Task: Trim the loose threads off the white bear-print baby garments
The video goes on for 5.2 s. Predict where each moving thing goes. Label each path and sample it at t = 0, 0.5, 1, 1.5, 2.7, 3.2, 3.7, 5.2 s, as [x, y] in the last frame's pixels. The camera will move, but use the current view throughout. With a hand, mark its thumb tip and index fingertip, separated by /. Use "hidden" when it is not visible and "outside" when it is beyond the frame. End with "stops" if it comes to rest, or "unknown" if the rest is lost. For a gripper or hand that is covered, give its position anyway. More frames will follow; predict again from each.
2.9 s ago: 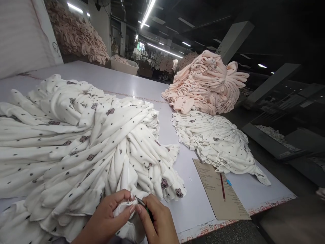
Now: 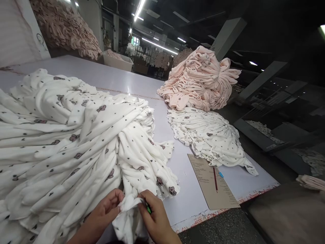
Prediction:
green-handled thread snips: [148, 207] [149, 192] [145, 207] [143, 204] [147, 207] [145, 209] [144, 210] [158, 196]
white bear-print baby garment: [129, 200] [132, 203] [127, 206] [125, 205] [126, 201] [126, 200] [126, 200] [93, 197]
left hand: [125, 206]/[122, 206] [128, 205]/[133, 202] [133, 197]/[133, 200] [131, 193]/[133, 194] [121, 206]/[129, 204] [121, 208]/[131, 209] [121, 208]/[129, 212] [85, 222]/[79, 231]
right hand: [138, 205]/[139, 208] [142, 190]/[144, 205] [135, 198]/[142, 210] [135, 205]/[138, 213] [140, 205]/[143, 219] [138, 210]/[143, 220] [138, 211]/[142, 219] [152, 192]/[154, 201]

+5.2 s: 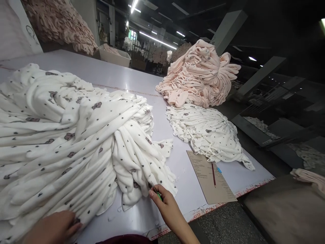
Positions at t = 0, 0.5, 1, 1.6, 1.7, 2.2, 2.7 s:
green-handled thread snips: [157, 194] [156, 198] [147, 202] [154, 192] [155, 190] [144, 196] [138, 206]
white bear-print baby garment: [133, 175] [127, 189] [118, 202] [123, 201] [121, 202] [117, 206] [116, 207]
left hand: [83, 222]/[78, 231] [119, 208]/[126, 198] [112, 216]/[117, 205] [120, 189]/[120, 190] [121, 188]/[120, 193] [125, 200]/[124, 201] [126, 203]/[126, 201]
right hand: [150, 191]/[153, 199] [147, 194]/[148, 200] [137, 202]/[136, 200] [146, 181]/[145, 192] [146, 185]/[149, 179] [134, 191]/[136, 202] [127, 208]/[129, 214]

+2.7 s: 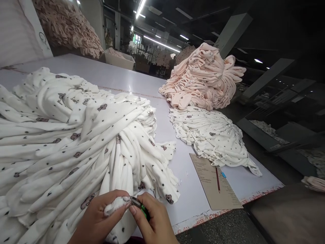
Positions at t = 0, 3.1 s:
green-handled thread snips: [141, 207] [148, 207]
left hand: [130, 204]/[130, 201] [121, 200]/[119, 200]
right hand: [131, 208]/[133, 215] [140, 209]/[143, 222]

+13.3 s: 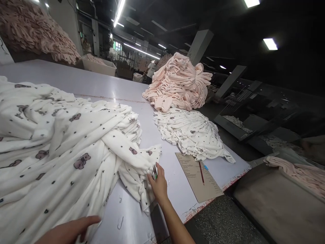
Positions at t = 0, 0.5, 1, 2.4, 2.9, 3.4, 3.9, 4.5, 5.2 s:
green-handled thread snips: [155, 172] [147, 173] [141, 189] [151, 178] [136, 207] [122, 205] [132, 206] [131, 205] [128, 207]
white bear-print baby garment: [138, 157] [132, 175] [119, 180] [118, 193] [111, 199] [108, 196] [111, 198] [109, 198] [112, 194]
right hand: [150, 175]/[153, 167] [141, 173]/[139, 182] [131, 188]/[129, 189] [141, 178]/[141, 188] [122, 204]/[124, 202] [118, 208]/[118, 208] [125, 203]/[120, 203] [121, 209]/[122, 205] [123, 210]/[124, 214]

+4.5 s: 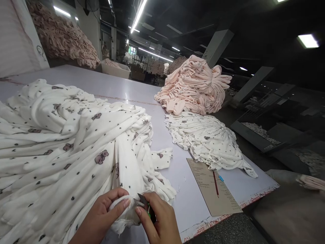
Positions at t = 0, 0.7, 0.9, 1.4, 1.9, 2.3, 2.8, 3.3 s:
green-handled thread snips: [146, 205] [143, 207] [141, 209] [141, 212] [141, 214] [141, 211] [157, 205] [164, 200]
white bear-print baby garment: hidden hidden hidden hidden hidden hidden [151, 179] [149, 188]
left hand: [132, 197]/[131, 201] [137, 202]/[134, 204] [137, 201]/[134, 207] [132, 199]/[138, 204] [135, 201]/[138, 215] [135, 202]/[132, 220] [125, 211]/[120, 220] unknown
right hand: [138, 208]/[138, 204] [139, 209]/[138, 213] [137, 211]/[138, 215] [133, 214]/[137, 213] [135, 215]/[137, 217] [137, 212]/[138, 218] [153, 202]/[152, 206] [157, 196]/[157, 204]

